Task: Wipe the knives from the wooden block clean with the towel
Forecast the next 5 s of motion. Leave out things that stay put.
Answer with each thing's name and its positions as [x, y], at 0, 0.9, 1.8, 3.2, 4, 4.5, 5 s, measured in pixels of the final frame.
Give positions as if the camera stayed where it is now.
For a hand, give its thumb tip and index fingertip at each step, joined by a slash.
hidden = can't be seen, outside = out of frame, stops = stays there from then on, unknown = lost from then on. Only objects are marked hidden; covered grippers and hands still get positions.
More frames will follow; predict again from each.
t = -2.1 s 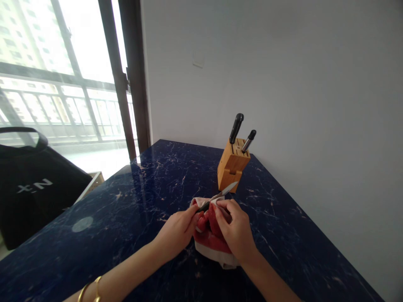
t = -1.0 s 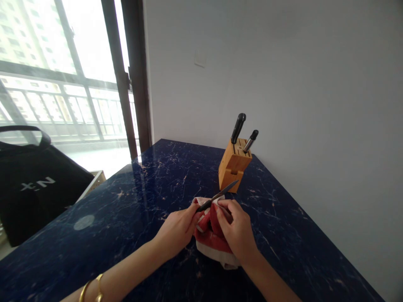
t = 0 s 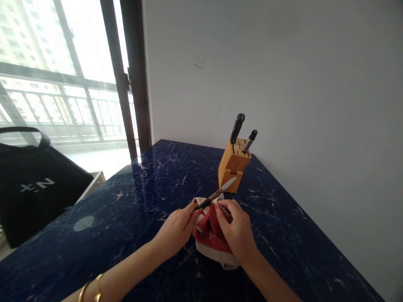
small black-handled knife: [211, 198] [214, 204] [212, 200] [214, 208] [208, 200] [212, 204] [211, 202]
red towel with white border: [213, 234] [215, 232] [213, 234] [224, 224] [223, 222] [214, 228] [216, 230]
left hand: [199, 211]/[202, 217] [203, 214]/[208, 219] [202, 211]/[202, 223] [204, 216]/[205, 227] [201, 206]/[203, 219] [203, 214]/[209, 217] [202, 213]/[206, 221]
right hand: [219, 208]/[216, 207] [222, 206]/[220, 206] [219, 208]/[214, 206] [239, 193]/[237, 192] [235, 196]/[234, 194] [219, 206]/[215, 203] [218, 206]/[214, 204]

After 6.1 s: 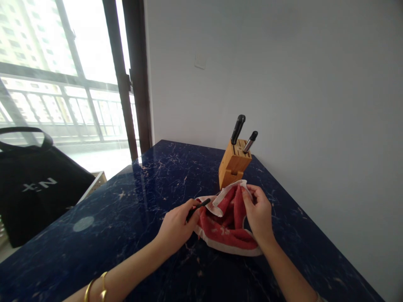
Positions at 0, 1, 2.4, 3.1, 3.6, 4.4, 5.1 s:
small black-handled knife: [211, 200] [215, 211] [214, 210] [212, 202] stops
red towel with white border: [229, 221] [229, 225] [221, 238] [222, 241] stops
left hand: [199, 211]/[202, 208] [205, 223]/[207, 219] [206, 223]/[208, 218] [205, 217]/[204, 215] stops
right hand: [245, 189]/[244, 187] [242, 192]/[242, 192] [219, 208]/[217, 208] [221, 209]/[218, 208] [219, 208]/[215, 207] stops

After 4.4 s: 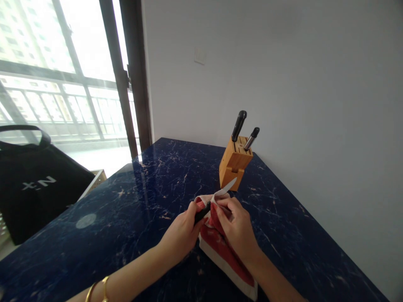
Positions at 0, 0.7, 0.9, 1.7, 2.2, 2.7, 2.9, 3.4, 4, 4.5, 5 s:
red towel with white border: [220, 241] [220, 241] [221, 241] [221, 241] [221, 241] [221, 241] [221, 241] [226, 237] [228, 236] stops
right hand: [218, 206]/[214, 206] [219, 207]/[215, 206] [219, 207]/[216, 206] [219, 207]/[216, 206] [220, 207]/[216, 205] [220, 207]/[216, 205] [219, 208]/[216, 206] [230, 197]/[228, 195] [235, 194]/[233, 192] [233, 195]/[231, 194] [240, 191]/[240, 191]

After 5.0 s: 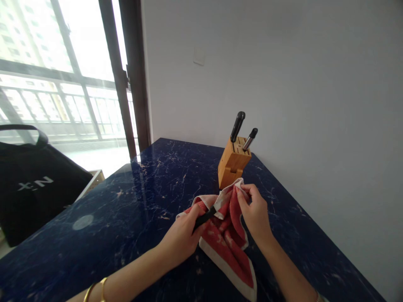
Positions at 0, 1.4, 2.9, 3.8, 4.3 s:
small black-handled knife: [215, 209] [212, 202] [212, 205] [212, 203] [211, 201]
red towel with white border: [227, 233] [221, 241] stops
left hand: [203, 224]/[206, 221] [205, 217]/[206, 212] stops
right hand: [239, 190]/[239, 191] [219, 206]/[216, 205] stops

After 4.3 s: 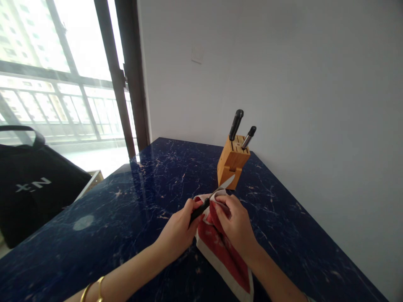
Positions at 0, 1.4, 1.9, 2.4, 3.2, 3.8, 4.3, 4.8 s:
small black-handled knife: [210, 200] [213, 205] [215, 209] [211, 203] [212, 206] [213, 201] stops
red towel with white border: [219, 240] [220, 239] [225, 233] [225, 233] [225, 232] [221, 238] stops
left hand: [201, 216]/[202, 212] [201, 221]/[206, 214] [203, 224]/[206, 222] [203, 219]/[205, 215] [204, 220]/[204, 218] [202, 220]/[205, 212] stops
right hand: [217, 205]/[214, 202] [222, 202]/[219, 201] [245, 184]/[245, 184] [239, 189]/[239, 187] [246, 186]/[245, 185] [221, 202]/[219, 201] [217, 205]/[215, 206] [217, 204]/[215, 204]

